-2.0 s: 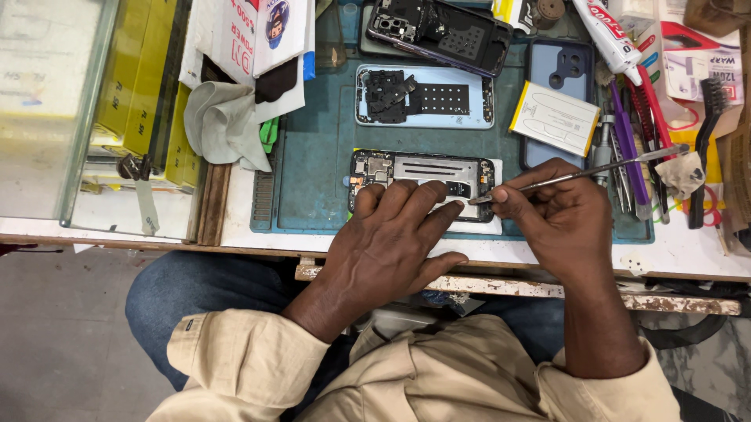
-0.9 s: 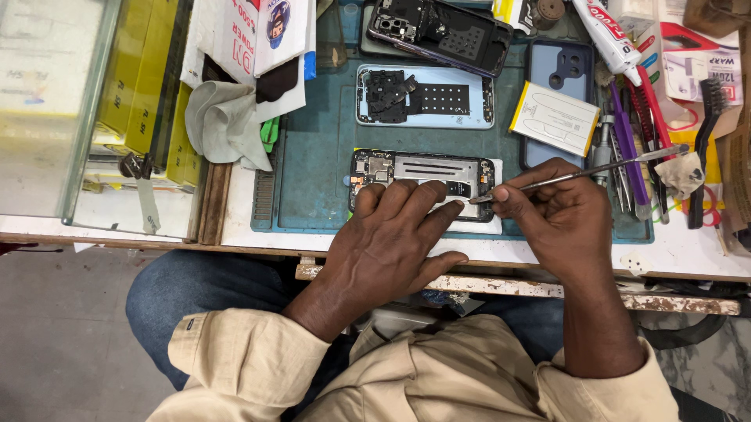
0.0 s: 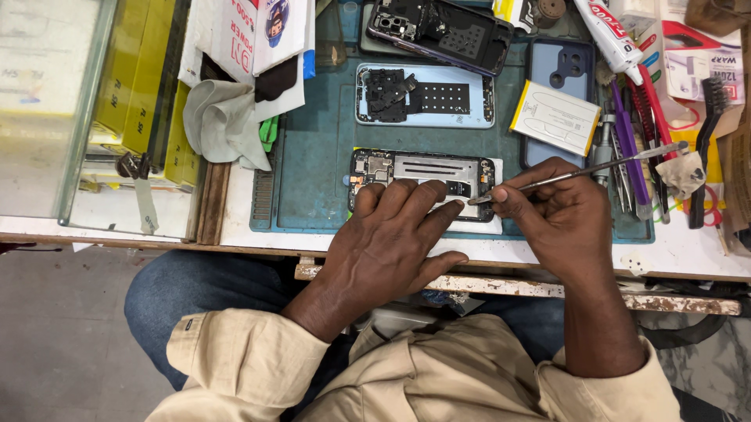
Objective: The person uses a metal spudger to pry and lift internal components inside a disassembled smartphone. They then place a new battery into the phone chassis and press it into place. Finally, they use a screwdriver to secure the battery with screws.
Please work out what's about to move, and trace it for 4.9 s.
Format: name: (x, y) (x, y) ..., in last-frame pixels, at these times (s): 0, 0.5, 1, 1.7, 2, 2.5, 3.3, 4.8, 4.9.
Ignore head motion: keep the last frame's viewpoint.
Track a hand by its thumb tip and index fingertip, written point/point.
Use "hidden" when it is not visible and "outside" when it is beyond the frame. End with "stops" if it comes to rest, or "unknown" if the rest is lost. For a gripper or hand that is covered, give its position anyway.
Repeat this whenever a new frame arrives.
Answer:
thin metal spudger: (578, 172) (578, 173) (578, 174) (577, 174) (578, 175) (575, 176) (574, 174) (584, 180) (570, 187)
left hand: (459, 261)/(454, 203) (459, 261)/(454, 204) (459, 261)/(454, 204) (458, 261)/(454, 204) (460, 261)/(456, 203) (461, 239)/(459, 212) (470, 207)/(463, 209) unknown
right hand: (500, 193)/(508, 185) (500, 192)/(511, 187) (499, 193)/(510, 185) (498, 194)/(508, 186) (499, 193)/(508, 184) (495, 193)/(505, 187) (497, 193)/(505, 187) (506, 198)/(517, 192) (514, 195)/(526, 191)

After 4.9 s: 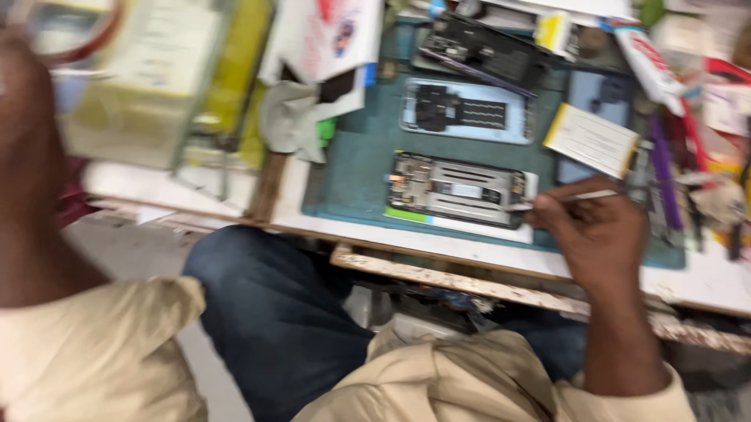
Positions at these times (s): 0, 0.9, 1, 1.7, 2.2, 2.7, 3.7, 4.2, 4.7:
thin metal spudger: (596, 195) (636, 190) (634, 197) (607, 194) stops
left hand: (102, 99)/(85, 74) (43, 108)/(25, 77) (221, 172)/(223, 155) (481, 262)/(482, 213) (480, 257)/(483, 212) stops
right hand: (541, 200)/(553, 197) (552, 190)/(565, 190) (552, 194)/(564, 194) (529, 207)/(540, 201) stops

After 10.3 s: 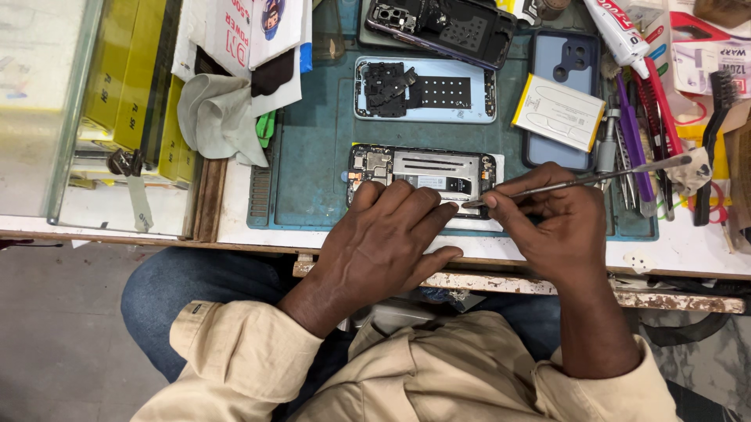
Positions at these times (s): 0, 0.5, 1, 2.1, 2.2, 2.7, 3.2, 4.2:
thin metal spudger: (576, 182) (577, 183) (573, 182) (575, 184) (576, 189) (581, 198) (576, 189) (573, 191)

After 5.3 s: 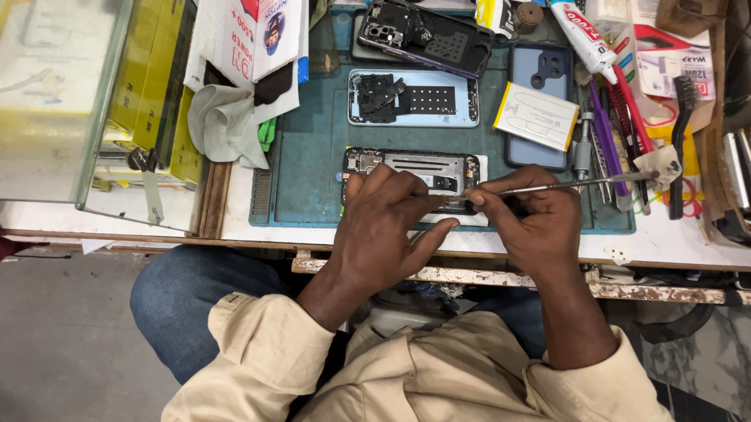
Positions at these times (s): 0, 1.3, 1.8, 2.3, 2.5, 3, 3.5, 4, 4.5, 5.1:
thin metal spudger: (554, 186) (645, 191) hidden hidden hidden hidden hidden hidden hidden hidden
left hand: (450, 227)/(440, 206) (46, 138)/(44, 135) outside (363, 219)/(340, 156) (361, 217)/(335, 158) (363, 217)/(338, 164) (361, 216)/(337, 165) (365, 220)/(364, 178) (378, 241)/(367, 177) (382, 251)/(367, 178)
right hand: (478, 195)/(486, 191) (631, 168)/(597, 185) (643, 162)/(679, 164) (472, 230)/(463, 184) (456, 241)/(441, 188) (432, 241)/(404, 187) (412, 212)/(390, 182) (420, 205)/(385, 179) (422, 198)/(385, 184) (429, 187)/(395, 180)

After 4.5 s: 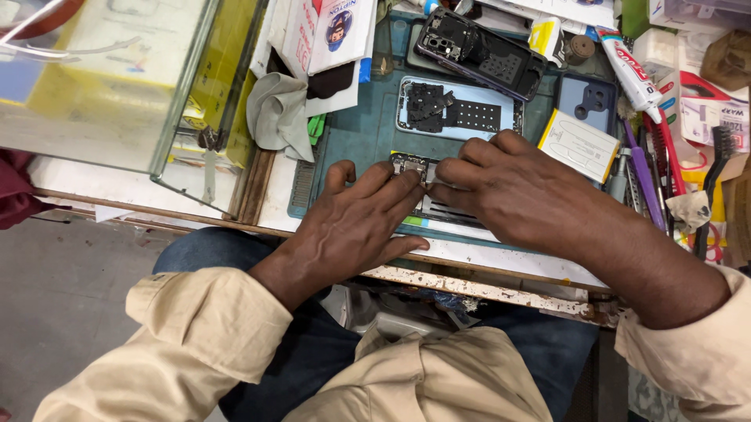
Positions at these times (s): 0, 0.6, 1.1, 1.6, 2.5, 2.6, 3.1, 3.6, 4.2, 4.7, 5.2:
white phone battery with yellow edges: (578, 147) (578, 147) (578, 147) (578, 147) (578, 147) (578, 147) (578, 147) (578, 147) (612, 124) (618, 139) (650, 149)
left hand: (421, 246)/(419, 184) (423, 255)/(418, 185) (423, 267)/(415, 184) (422, 265)/(414, 183) (419, 270)/(430, 190) (420, 272)/(432, 191) stops
right hand: (470, 210)/(433, 193) (473, 202)/(441, 190) (459, 202)/(442, 175) (458, 204)/(443, 193) (462, 204)/(438, 185) (463, 204)/(440, 185) (463, 203)/(449, 175) (605, 148)/(594, 107) (614, 116)/(614, 86) (637, 155)/(630, 126) (732, 182)/(665, 126)

